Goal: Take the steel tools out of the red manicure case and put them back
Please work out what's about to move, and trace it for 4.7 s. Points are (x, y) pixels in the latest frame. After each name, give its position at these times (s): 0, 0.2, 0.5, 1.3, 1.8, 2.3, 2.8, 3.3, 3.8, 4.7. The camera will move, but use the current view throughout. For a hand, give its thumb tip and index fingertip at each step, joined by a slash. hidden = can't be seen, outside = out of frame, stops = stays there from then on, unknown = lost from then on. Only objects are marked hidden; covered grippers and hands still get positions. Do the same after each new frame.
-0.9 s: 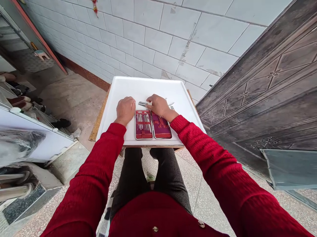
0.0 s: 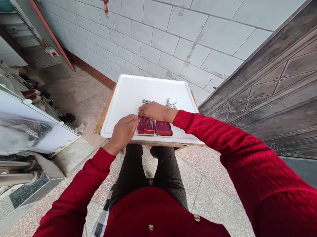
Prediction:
bunch of thin steel manicure tools: (141, 122) (141, 122) (141, 120) (141, 119) (141, 110) (138, 102) stops
left hand: (136, 123)/(140, 123) (142, 132)/(145, 130) (142, 133)/(145, 133) (142, 134)/(147, 132) (142, 135)/(145, 132) (142, 135)/(145, 132) (141, 135)/(144, 132) (141, 135)/(145, 132) stops
right hand: (144, 115)/(143, 118) (143, 114)/(143, 118) (143, 115)/(142, 117) (144, 113)/(144, 118) (145, 102)/(144, 106) (145, 99)/(143, 102) (147, 107)/(148, 108) (144, 101)/(143, 104) (148, 113)/(148, 117) (148, 119)/(147, 120)

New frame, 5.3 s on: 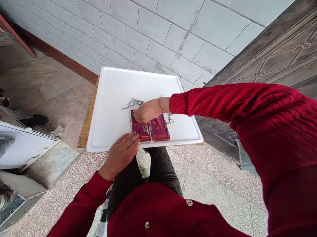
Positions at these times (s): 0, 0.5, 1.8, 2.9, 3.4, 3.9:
bunch of slim steel picks: (140, 123) (133, 105) (127, 113) stops
right hand: (141, 117)/(142, 119) (140, 99)/(140, 102) (143, 117)/(142, 119) (145, 116)/(144, 119) (144, 118)/(145, 121) (144, 114)/(144, 117)

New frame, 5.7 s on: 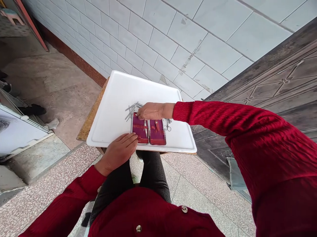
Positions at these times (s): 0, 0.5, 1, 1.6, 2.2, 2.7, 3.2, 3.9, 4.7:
slim steel manicure tool: (146, 129) (147, 131) (146, 129) (146, 129) (146, 129) (145, 126) (144, 122) (147, 125) (134, 108)
right hand: (144, 116)/(147, 121) (147, 119)/(147, 123) (147, 116)/(145, 119) (145, 119)/(146, 121) (146, 118)/(143, 122) (143, 115)/(143, 117) (144, 113)/(143, 116) (143, 119)/(146, 122) (131, 105)/(134, 107)

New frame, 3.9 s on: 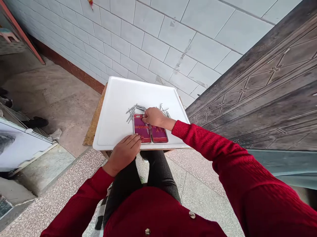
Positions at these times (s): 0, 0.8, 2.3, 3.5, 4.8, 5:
slim steel manicure tool: (148, 125) (134, 110) hidden hidden hidden hidden
left hand: (138, 146)/(144, 141) (139, 145)/(144, 140) (145, 117)/(146, 120) (133, 105)/(134, 107) (151, 110)/(151, 111) (151, 113)/(150, 115)
right hand: (144, 120)/(147, 122) (131, 108)/(134, 109) (150, 107)/(147, 109) (150, 107)/(148, 108) (176, 106)/(174, 108) (172, 107)/(170, 110)

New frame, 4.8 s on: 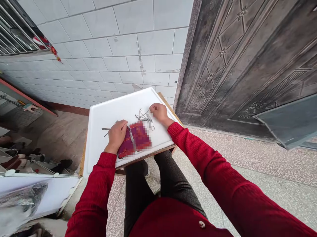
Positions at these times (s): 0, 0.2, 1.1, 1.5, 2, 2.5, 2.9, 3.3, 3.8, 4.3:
left hand: (125, 124)/(128, 124) (127, 126)/(130, 127) (128, 129)/(132, 131) (127, 129)/(130, 131) (127, 128)/(130, 130) stops
right hand: (150, 108)/(150, 111) (148, 111)/(148, 114) (148, 113)/(148, 115) (144, 117)/(145, 118) (148, 110)/(149, 113) (149, 108)/(150, 111) (148, 111)/(149, 114) (147, 112)/(148, 115) (147, 114)/(147, 116) (145, 116)/(146, 118)

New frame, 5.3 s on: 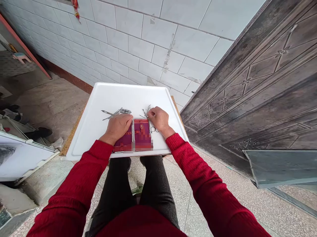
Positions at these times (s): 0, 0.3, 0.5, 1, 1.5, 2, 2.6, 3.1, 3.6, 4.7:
flat steel tweezers: hidden hidden (147, 113) (150, 109) (149, 114) (145, 126) (146, 128) stops
right hand: (149, 113)/(149, 116) (147, 114)/(148, 117) (147, 114)/(148, 117) (150, 108)/(151, 111) (146, 116)/(146, 108) (142, 121)/(145, 119) (143, 122)/(144, 122) (144, 123)/(145, 125) (149, 116)/(148, 119) (148, 112)/(148, 111)

